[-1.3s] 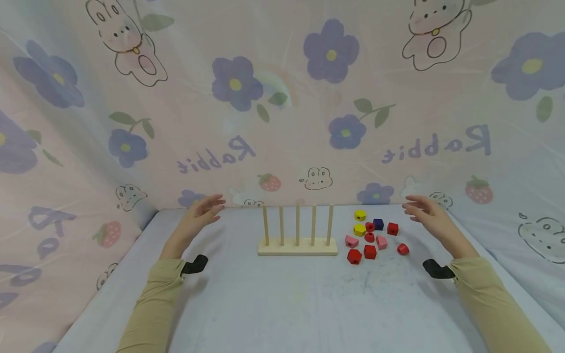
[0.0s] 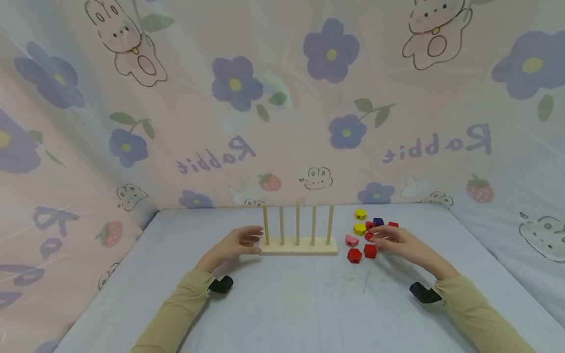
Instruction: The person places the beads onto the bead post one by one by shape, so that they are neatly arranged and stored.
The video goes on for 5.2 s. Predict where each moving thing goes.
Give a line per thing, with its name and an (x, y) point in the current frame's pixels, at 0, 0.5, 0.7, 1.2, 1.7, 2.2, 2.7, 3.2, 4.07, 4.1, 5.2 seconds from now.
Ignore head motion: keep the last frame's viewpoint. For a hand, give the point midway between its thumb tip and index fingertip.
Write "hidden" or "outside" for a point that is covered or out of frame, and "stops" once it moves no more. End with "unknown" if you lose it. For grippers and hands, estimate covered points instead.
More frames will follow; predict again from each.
red cube bead: (370, 251) (370, 251) (370, 252) (372, 250) (363, 218) (311, 196) (269, 204) (261, 204) (265, 199) (265, 199) (265, 212)
right hand: (376, 240) (374, 248) (372, 253) (375, 251) (365, 220) (311, 197) (270, 203) (262, 205) (265, 200) (265, 200) (268, 212)

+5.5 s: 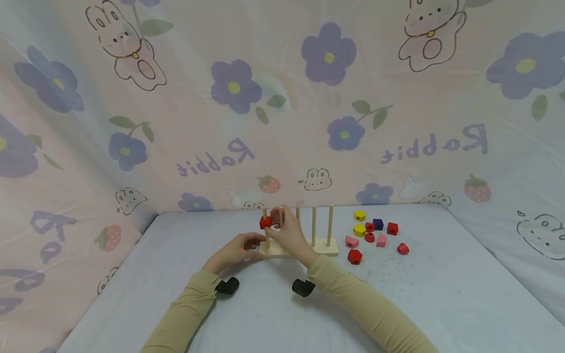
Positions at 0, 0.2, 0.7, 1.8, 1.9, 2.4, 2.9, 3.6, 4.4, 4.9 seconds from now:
red cube bead: (266, 223) (266, 233) (268, 240) (268, 245) stops
red cube bead: (392, 228) (392, 228) (392, 228) (392, 228) (392, 228) (392, 228) (392, 228) (391, 231) (390, 218) (356, 190)
right hand: (270, 223) (271, 234) (274, 241) (314, 235) (327, 229) (390, 206) (402, 216) (396, 228) (392, 220) (359, 190)

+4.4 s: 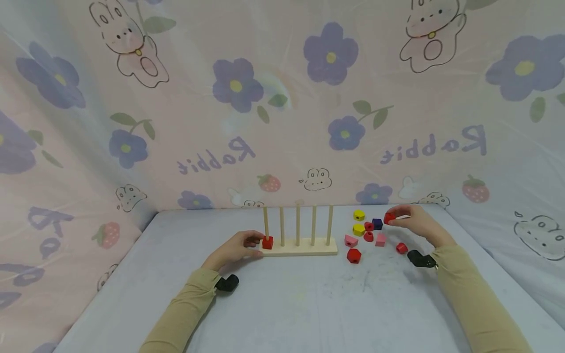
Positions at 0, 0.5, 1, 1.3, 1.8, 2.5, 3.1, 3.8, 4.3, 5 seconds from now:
red cube bead: (389, 218) (357, 189) (296, 188) (272, 197) (265, 202) (266, 217) (267, 234) stops
right hand: (391, 219) (359, 190) (297, 189) (273, 198) (265, 203) (269, 216) (271, 233) (279, 231) (302, 212) (370, 187)

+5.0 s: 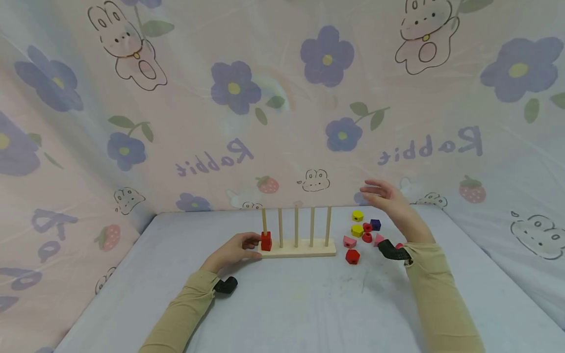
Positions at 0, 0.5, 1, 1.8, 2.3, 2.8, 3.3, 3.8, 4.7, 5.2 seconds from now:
dark blue cube bead: (375, 226) (375, 226) (375, 226) (374, 227) (374, 229) (374, 208) (351, 187) (304, 181) (265, 205) (263, 210)
right hand: (368, 188) (380, 211) (376, 218) (379, 229) (379, 231) (378, 209) (354, 189) (306, 183) (265, 206) (265, 210)

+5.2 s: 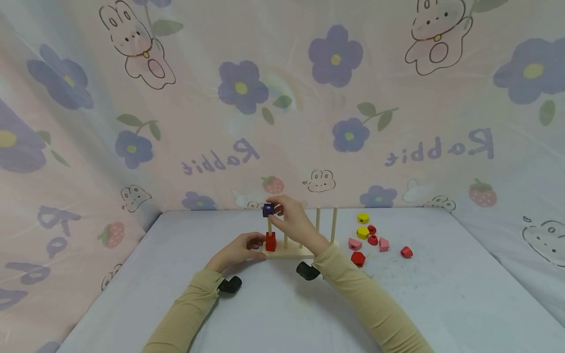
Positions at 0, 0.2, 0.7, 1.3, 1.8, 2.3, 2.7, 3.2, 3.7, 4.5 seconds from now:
dark blue cube bead: (268, 210) (269, 217) (270, 231) stops
right hand: (270, 210) (272, 217) (274, 230) (286, 233) (312, 226) (352, 238) (361, 247) (361, 255) (362, 261) (362, 264)

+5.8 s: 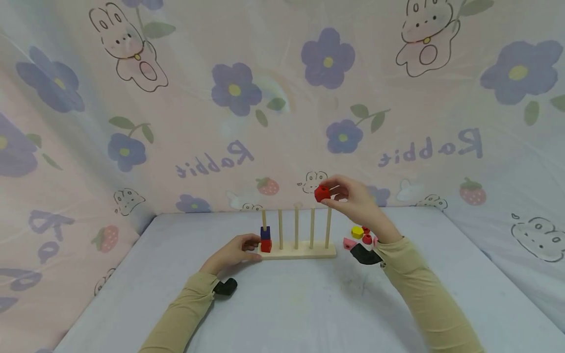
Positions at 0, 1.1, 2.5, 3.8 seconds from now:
red hexagonal bead: (322, 193) (280, 205) (281, 241) (281, 244)
right hand: (324, 195) (280, 205) (288, 240) (351, 228)

